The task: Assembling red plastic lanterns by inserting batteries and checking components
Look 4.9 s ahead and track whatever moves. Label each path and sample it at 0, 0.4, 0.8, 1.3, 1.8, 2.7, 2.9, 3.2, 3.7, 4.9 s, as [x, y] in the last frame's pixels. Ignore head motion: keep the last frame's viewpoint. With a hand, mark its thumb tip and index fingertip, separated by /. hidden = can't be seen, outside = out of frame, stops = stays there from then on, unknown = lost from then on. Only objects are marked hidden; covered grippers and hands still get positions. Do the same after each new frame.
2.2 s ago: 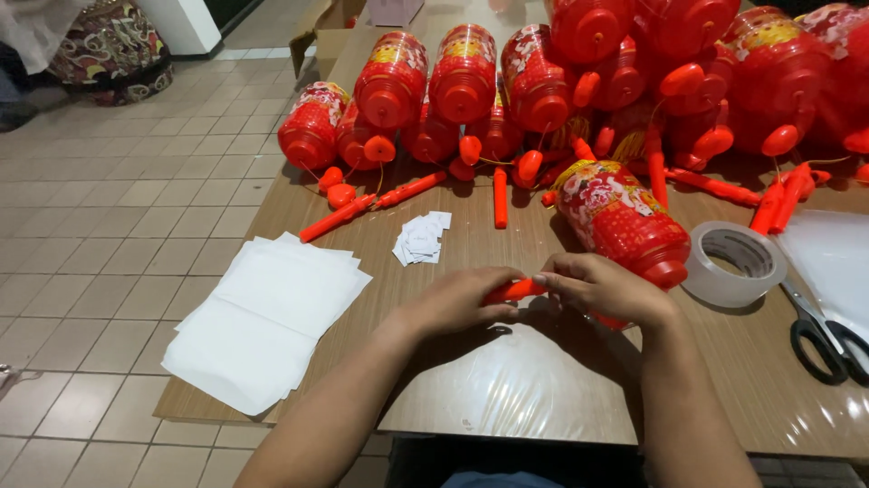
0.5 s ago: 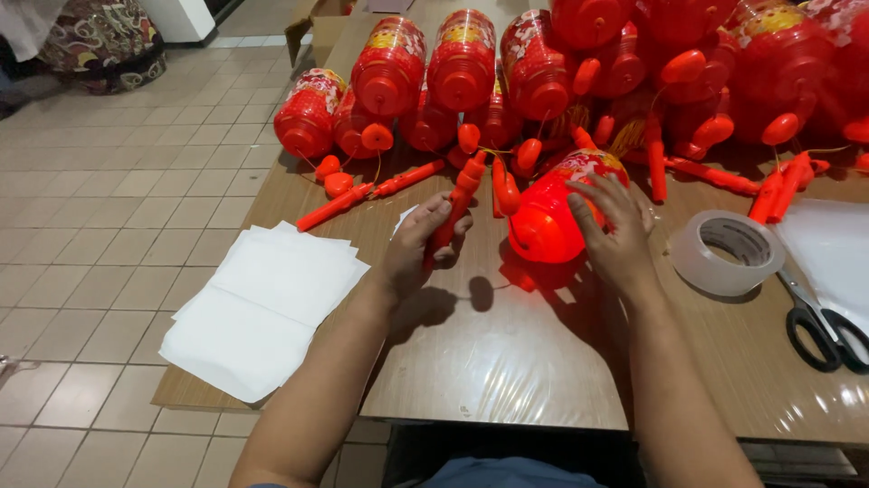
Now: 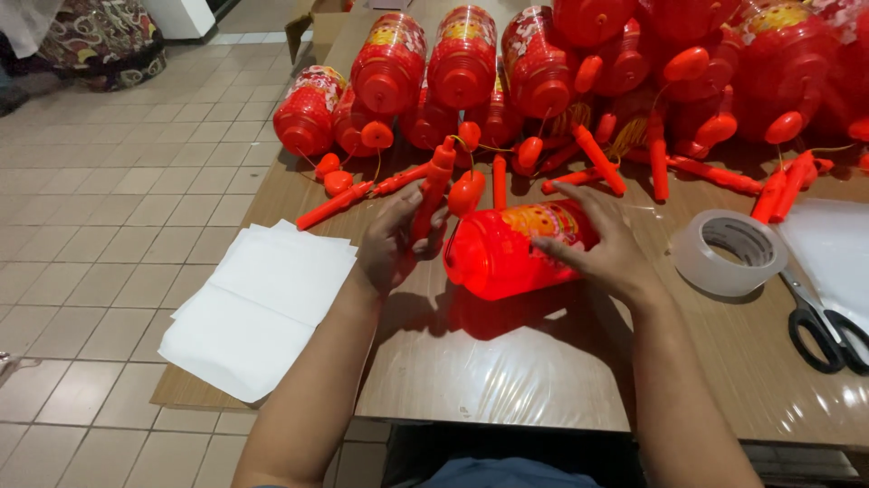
red plastic lantern with yellow tassel: [519, 248] [511, 238] [549, 193] [534, 196] [542, 219] [517, 222] [529, 202] [542, 210] [533, 216] [539, 221]
red tube lantern handle: [429, 201] [400, 188] [426, 193] [450, 195] [473, 199] [459, 191] [445, 191] [442, 181] [437, 203] [429, 196]
red handle cap on wire: [445, 153] [399, 134] [419, 134] [445, 165] [473, 170] [441, 158] [435, 156] hidden hidden [413, 153]
left hand: [421, 195]/[450, 180] [376, 183]/[414, 164] [428, 199]/[405, 148] [513, 273]/[480, 183] [513, 272]/[512, 216] [487, 233]/[486, 212] [485, 225]/[480, 195] [498, 245]/[491, 196] [479, 232]/[478, 193] [454, 200]/[474, 197]
right hand: [532, 248]/[552, 181] [527, 288]/[543, 188] [601, 202]/[547, 186] [548, 210]/[534, 185] [568, 244]/[539, 203] [551, 247]/[542, 191] [542, 248]/[561, 170] [533, 275]/[568, 170] [531, 273]/[566, 174] [594, 178]/[536, 197]

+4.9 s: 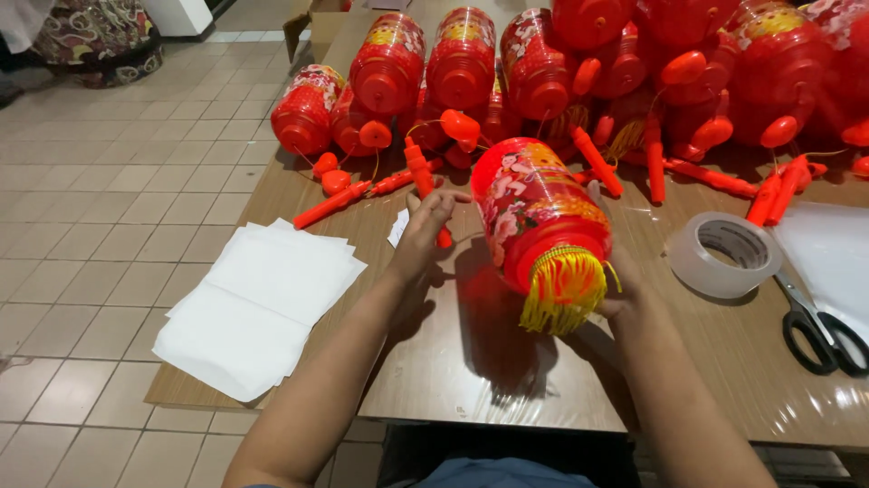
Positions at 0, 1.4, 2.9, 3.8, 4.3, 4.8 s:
red plastic lantern with yellow tassel: [539, 221] [557, 205] [588, 205] stops
red tube lantern handle: [429, 195] [426, 193] [505, 253] [500, 253] [499, 259] [472, 286]
red handle cap on wire: [413, 152] [429, 163] [530, 239] [528, 244] [526, 242] [516, 253]
left hand: [454, 199]/[473, 196] [442, 195]/[440, 196] [509, 269]/[504, 238] [514, 265]/[509, 243] [522, 283]/[512, 241] [510, 263]/[517, 264]
right hand: [594, 179]/[535, 198] [554, 253]/[590, 172] [520, 221]/[513, 257] [518, 224]/[527, 262] [505, 229]/[519, 269] [503, 234]/[516, 273]

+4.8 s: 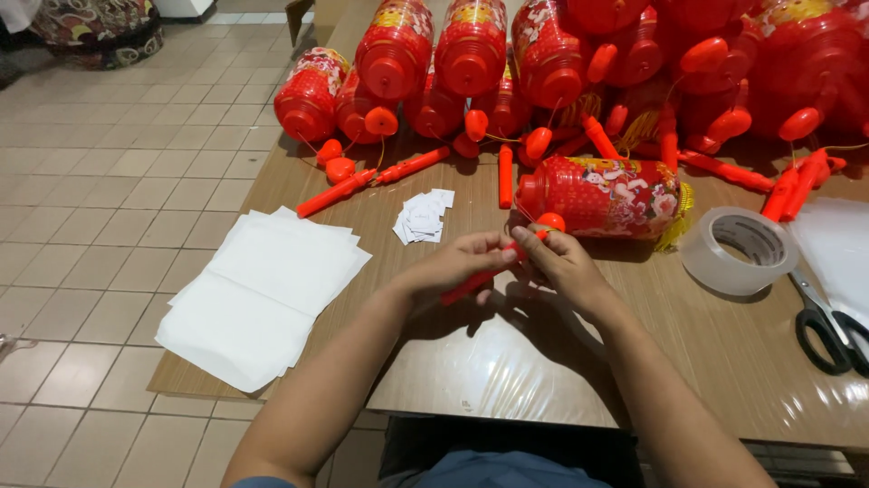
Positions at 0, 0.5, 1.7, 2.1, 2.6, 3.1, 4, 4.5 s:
red tube lantern handle: [478, 279] [504, 247] [479, 281] [504, 254] [508, 247] [475, 260] [505, 236] [548, 221]
red handle cap on wire: [524, 247] [533, 238] [525, 247] [534, 238] [536, 236] [542, 233] [457, 279] [457, 279]
left hand: [517, 256]/[524, 258] [521, 261]/[517, 235] [516, 255]/[528, 260] [530, 265]/[523, 239] [524, 259]/[522, 238] [498, 221]/[520, 246] [514, 249]/[515, 217] [494, 213]/[528, 231]
right hand: [511, 227]/[523, 267] [520, 221]/[531, 262] [517, 227]/[525, 269] [527, 226]/[533, 261] [527, 218]/[538, 260] [541, 222]/[544, 243] [526, 222]/[493, 260] [541, 212]/[539, 230]

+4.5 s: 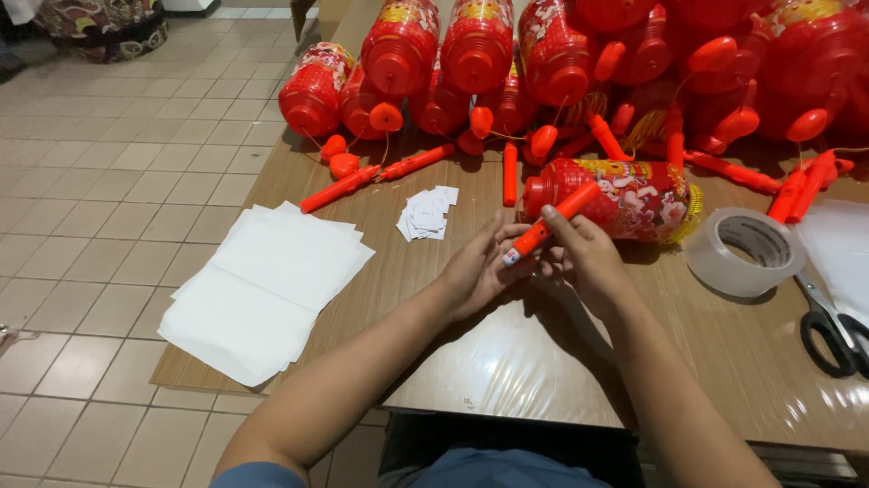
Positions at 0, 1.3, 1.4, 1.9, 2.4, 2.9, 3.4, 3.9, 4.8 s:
red tube lantern handle: [554, 221] [586, 212] [573, 220] [534, 252] [551, 232] [556, 231] stops
blue and white battery: [512, 256] [472, 241] [476, 232] [497, 274] [502, 229] [468, 230] stops
blue and white battery: hidden [476, 218] [481, 221] [487, 280] hidden hidden hidden [439, 203] [443, 199]
left hand: [499, 212]/[534, 230] [484, 216]/[491, 211] [490, 223]/[492, 214] [512, 243]/[504, 255] [512, 234]/[503, 229] [479, 239]/[471, 231] [483, 241]/[472, 230] [443, 224]/[433, 186] [451, 207]/[446, 185]
right hand: [546, 211]/[544, 229] [571, 212]/[564, 217] [551, 230]/[545, 222] [521, 285]/[506, 243] [519, 240]/[519, 222] [523, 231]/[527, 217] [521, 230]/[526, 220] stops

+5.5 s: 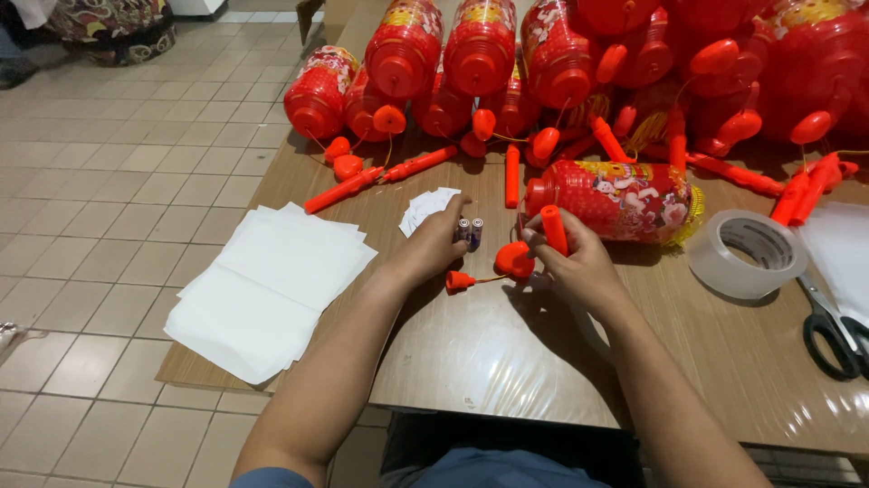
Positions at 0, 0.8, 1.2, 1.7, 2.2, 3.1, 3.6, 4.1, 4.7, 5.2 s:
red tube lantern handle: [555, 232] [528, 247] [474, 166] [488, 186] [496, 218] [497, 234] [497, 232] [494, 227] stops
red handle cap on wire: [459, 282] [459, 282] [459, 282] [503, 244] [537, 233] [533, 243] [532, 241] [535, 241] [536, 242] [542, 233]
left hand: [462, 250]/[468, 205] [504, 260]/[515, 227] [468, 191]/[460, 166] [478, 202]/[484, 173] [488, 230]/[495, 207] [493, 237]/[486, 228] [493, 238]/[488, 226] [494, 236]/[493, 226] [494, 236]/[492, 226] [489, 224]/[491, 193]
right hand: [524, 238]/[526, 229] [515, 256]/[526, 219] [475, 289]/[478, 262] [504, 268]/[496, 239] [529, 246]/[529, 214] [527, 256]/[526, 228] [529, 250]/[521, 232] [522, 258]/[518, 224] [518, 261]/[515, 227] [537, 241]/[527, 220]

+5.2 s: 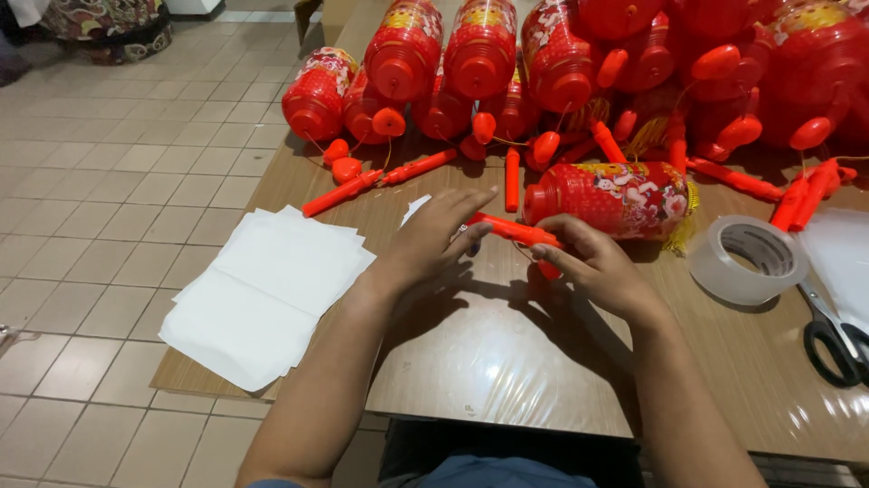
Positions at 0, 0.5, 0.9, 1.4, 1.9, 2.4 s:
left hand: [492, 230]/[494, 198] [489, 243]/[491, 227] [495, 244]/[483, 229] [490, 241]/[483, 227] [487, 239]/[484, 228] [488, 233]/[486, 235]

